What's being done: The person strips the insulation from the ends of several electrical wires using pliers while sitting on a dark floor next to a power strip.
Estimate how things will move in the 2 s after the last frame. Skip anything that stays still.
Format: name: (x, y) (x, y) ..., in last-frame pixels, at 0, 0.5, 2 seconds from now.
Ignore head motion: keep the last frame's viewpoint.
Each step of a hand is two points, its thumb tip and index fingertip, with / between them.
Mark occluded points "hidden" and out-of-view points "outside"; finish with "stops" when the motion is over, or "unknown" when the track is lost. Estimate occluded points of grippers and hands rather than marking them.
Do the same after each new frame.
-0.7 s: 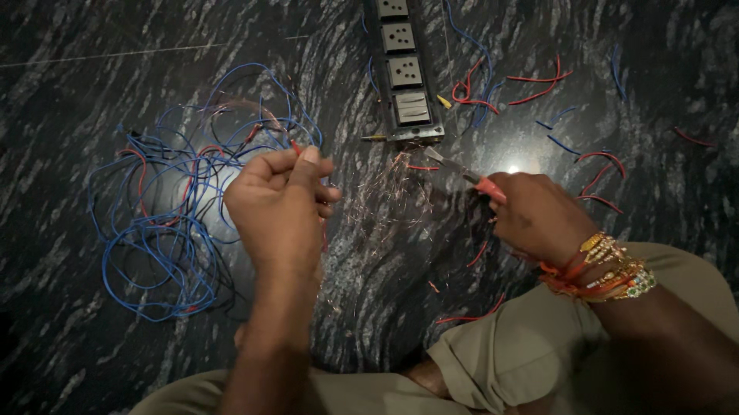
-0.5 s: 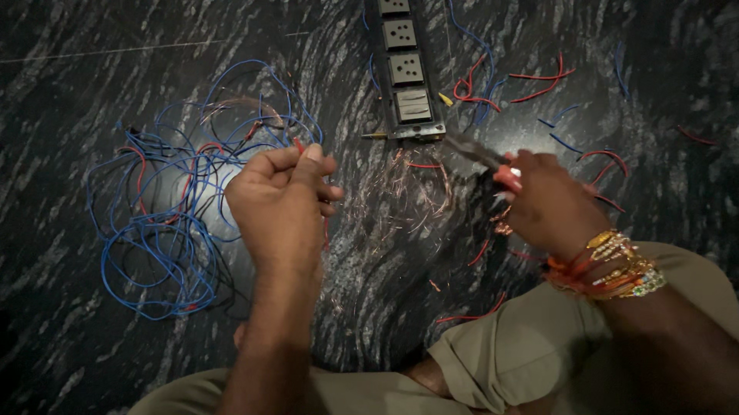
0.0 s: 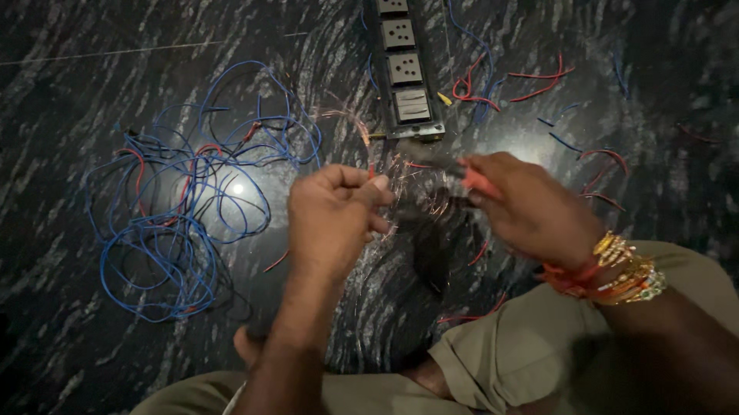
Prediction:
red-handled pliers: (464, 175) (466, 193) (501, 154)
red wire with stripped copper end: (372, 172) (371, 175) (359, 151)
left hand: (382, 179)/(378, 182) (382, 177)/(373, 185) (375, 158)/(369, 171)
right hand: (479, 198)/(467, 156) (475, 207)/(464, 183) (501, 169)/(484, 173)

